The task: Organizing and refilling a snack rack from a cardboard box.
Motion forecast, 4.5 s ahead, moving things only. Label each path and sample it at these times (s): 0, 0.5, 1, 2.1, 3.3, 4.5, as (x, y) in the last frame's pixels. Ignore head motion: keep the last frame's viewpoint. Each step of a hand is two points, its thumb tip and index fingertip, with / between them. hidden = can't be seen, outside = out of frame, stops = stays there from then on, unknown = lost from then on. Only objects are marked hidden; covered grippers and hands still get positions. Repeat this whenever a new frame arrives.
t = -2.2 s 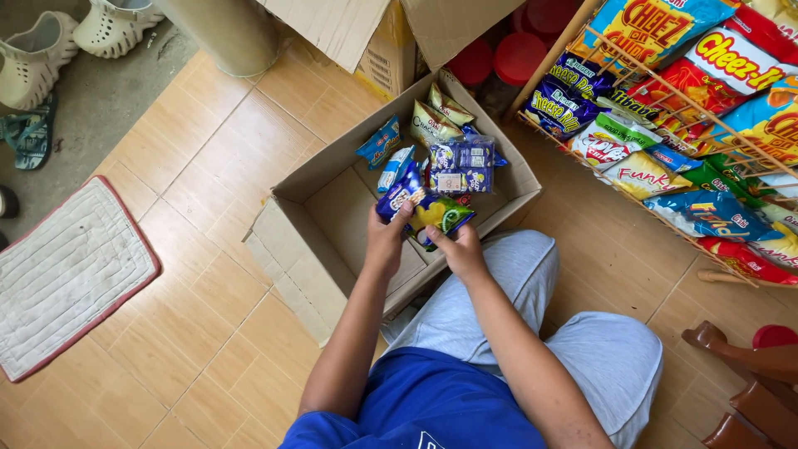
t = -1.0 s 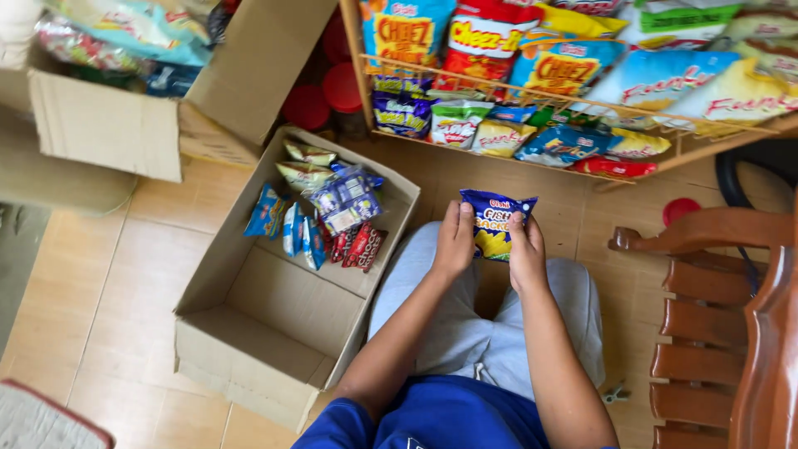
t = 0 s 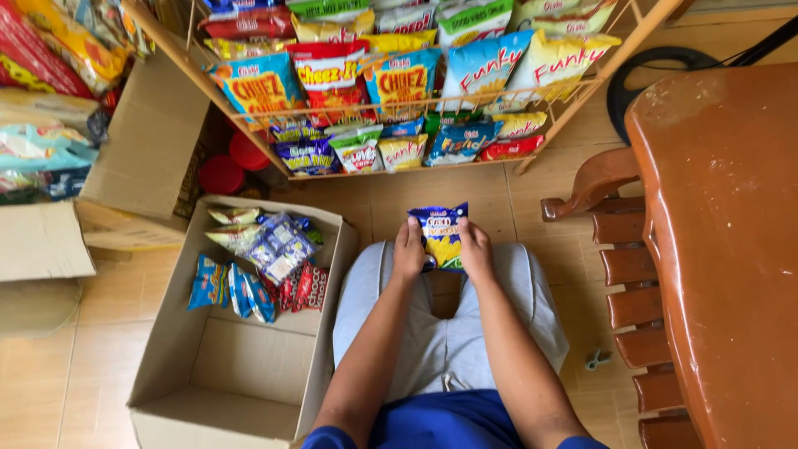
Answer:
left hand: (412, 218)/(424, 222) (423, 223)/(422, 226) (424, 222)/(425, 223) (444, 234)/(429, 226) (426, 224)/(413, 220) (402, 215)/(410, 222)
right hand: (458, 223)/(453, 225) (467, 218)/(457, 218) (466, 220)/(455, 218) (456, 229)/(445, 226) (449, 227)/(454, 220) (443, 234)/(449, 216)

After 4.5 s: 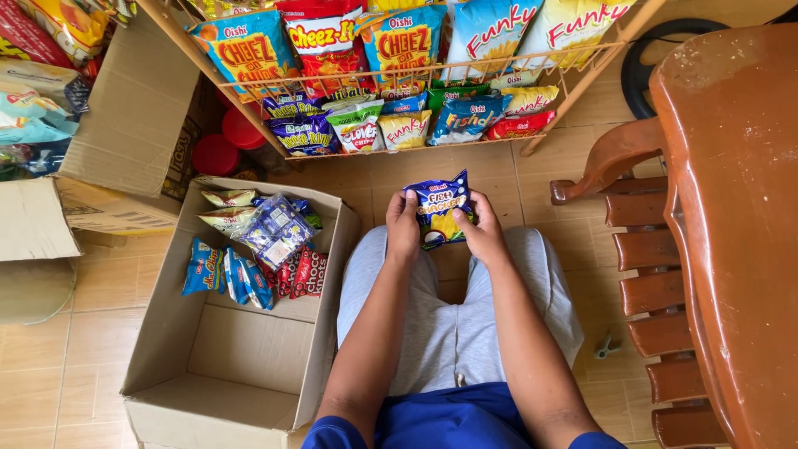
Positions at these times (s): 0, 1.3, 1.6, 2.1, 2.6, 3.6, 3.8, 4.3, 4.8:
dark blue Fish Crackers packet: (440, 210) (449, 202) (447, 204) (451, 201) hidden outside outside outside outside
left hand: (410, 191)/(419, 198) (429, 194)/(431, 190) (425, 194)/(430, 192) (439, 192)/(421, 179) outside outside outside outside outside
right hand: (454, 210)/(459, 192) (463, 204)/(469, 189) (459, 205)/(464, 190) (462, 197)/(465, 186) outside outside outside outside outside

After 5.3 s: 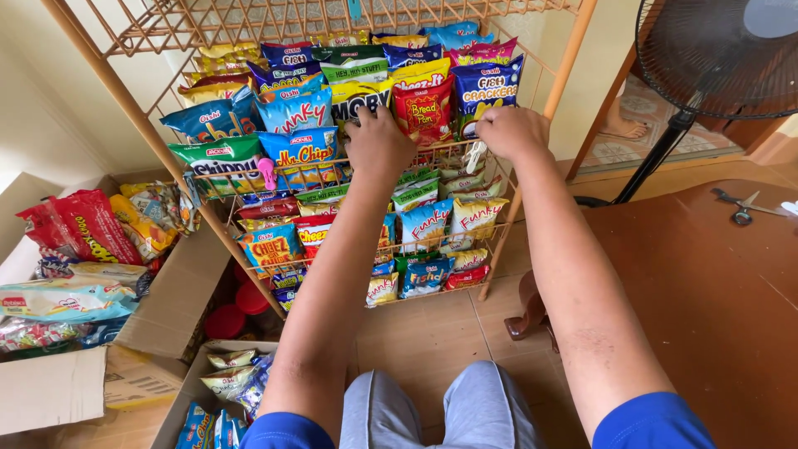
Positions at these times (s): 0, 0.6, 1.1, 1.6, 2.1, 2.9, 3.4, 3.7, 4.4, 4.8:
blue Mr. Chips packet: outside outside outside outside outside outside outside outside (318, 384) (427, 366)
left hand: (413, 141)/(381, 121) (402, 132)/(387, 120) (433, 167)/(421, 138) (411, 251)/(394, 223) (332, 414)/(321, 398) outside outside outside (281, 386)/(286, 380) (401, 349)/(411, 352)
right hand: (481, 128)/(483, 134) (486, 122)/(488, 133) (481, 125)/(481, 120) (482, 220)/(486, 204) (348, 380)/(341, 374) outside outside outside (318, 388)/(321, 364) (434, 358)/(431, 361)

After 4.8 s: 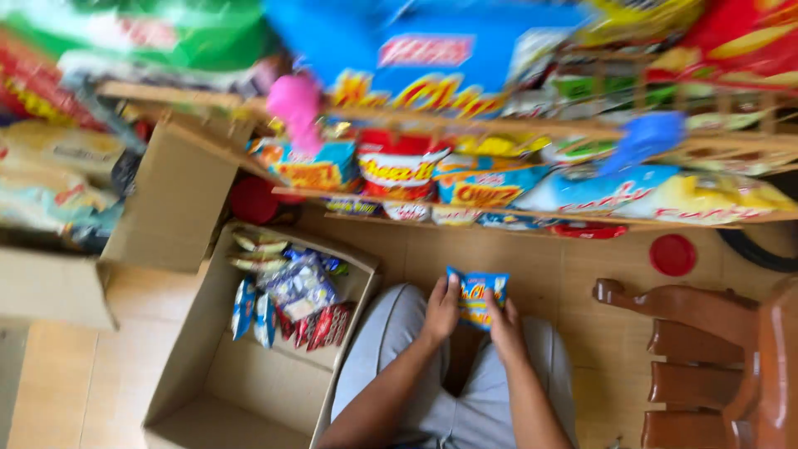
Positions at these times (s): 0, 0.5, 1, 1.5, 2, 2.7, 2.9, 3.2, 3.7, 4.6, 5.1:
blue Mr. Chips packet: (478, 298) (473, 280) (475, 282) (476, 271) (475, 258) stops
blue Mr. Chips packet: (243, 309) (243, 309) (243, 309) (243, 309) (243, 309) (243, 309) (243, 309) (228, 317) (223, 378) (477, 272) (468, 258)
blue Mr. Chips packet: (264, 319) (264, 319) (264, 319) (264, 319) (264, 319) (264, 319) (264, 319) (264, 319) (250, 382) (520, 270) (529, 256)
left hand: (455, 281)/(465, 283) (453, 272)/(466, 276) (453, 282)/(456, 281) (462, 292)/(462, 267) (457, 278)/(452, 260) (408, 313)/(408, 304) (288, 359)/(283, 354) (254, 385)/(226, 358) outside (488, 298)/(462, 270) (464, 270)/(452, 249)
right hand: (490, 299)/(483, 294) (487, 292)/(482, 285) (491, 309)/(485, 300) (488, 301)/(504, 286) (499, 295)/(520, 282) (433, 320)/(435, 305) (336, 368)/(331, 343) (260, 393)/(260, 368) (258, 419)/(261, 364) (531, 304)/(540, 294) (541, 275)/(559, 266)

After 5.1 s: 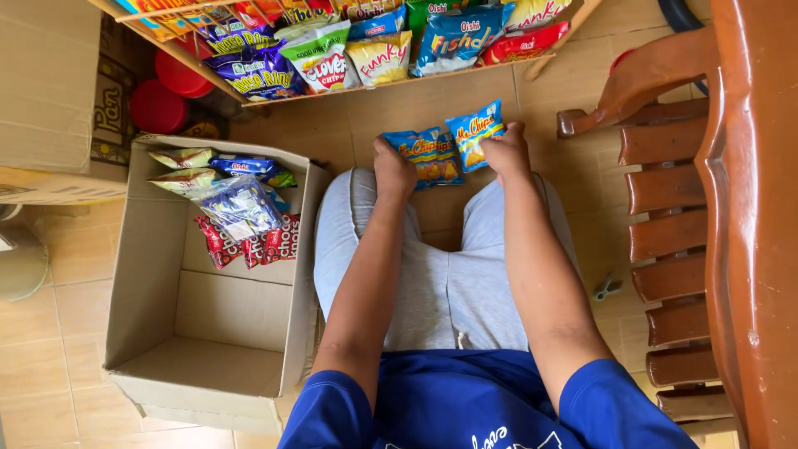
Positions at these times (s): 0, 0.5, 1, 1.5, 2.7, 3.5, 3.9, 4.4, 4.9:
blue Mr. Chips packet: (410, 148) (394, 144) (366, 166) stops
blue Mr. Chips packet: (476, 135) (478, 132) (463, 145) stops
blue Mr. Chips packet: hidden hidden hidden (207, 211) (370, 155) (380, 211) stops
clear pack of purple sachets: (242, 208) (242, 208) (242, 208) (211, 239) (212, 265) stops
dark blue Fish Crackers packet: (247, 166) (247, 166) (247, 166) (247, 166) (247, 166) (247, 166) (260, 183) (252, 187) (284, 136)
left hand: (401, 155)/(384, 134) (413, 149)/(389, 127) (273, 175)/(245, 161) (207, 265)/(190, 254) (367, 180)/(341, 151) (275, 202)/(254, 189) (228, 248)/(221, 234) (239, 217)/(234, 203) (227, 167)/(217, 136)
right hand: (482, 140)/(501, 127) (470, 140)/(506, 117) (319, 176)/(317, 160) (225, 197)/(228, 187) (388, 135)/(400, 117) (319, 209)/(316, 187) (238, 228)/(242, 206) (227, 219)/(236, 194) (258, 157)/(265, 120)

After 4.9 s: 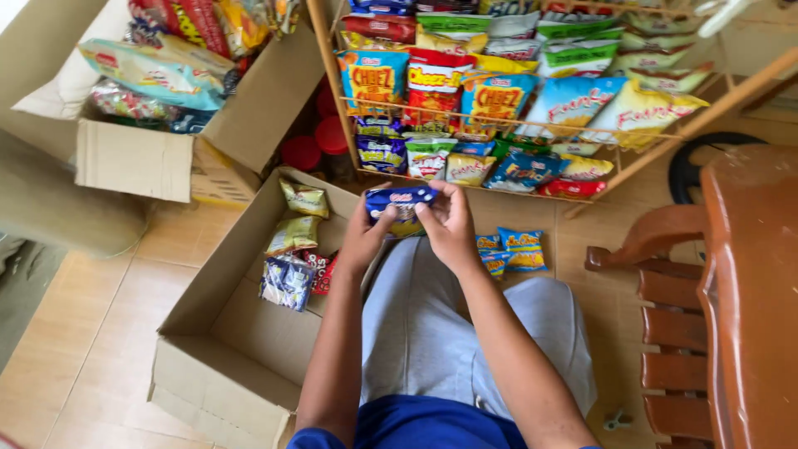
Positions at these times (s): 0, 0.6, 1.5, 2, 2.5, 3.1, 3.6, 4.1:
dark blue Fish Crackers packet: (400, 206) (507, 268) stops
left hand: (394, 208)/(390, 186) (497, 243)/(500, 254) (494, 241)/(500, 254) (493, 240)/(496, 250) (500, 245)/(501, 251) (500, 246)/(500, 256) stops
right hand: (419, 207)/(431, 185) (543, 249)/(535, 247) (540, 248)/(534, 247) (548, 248)/(539, 245) (551, 249)/(541, 244) (556, 250)/(538, 248) (556, 249)/(534, 250) (554, 247)/(532, 250)

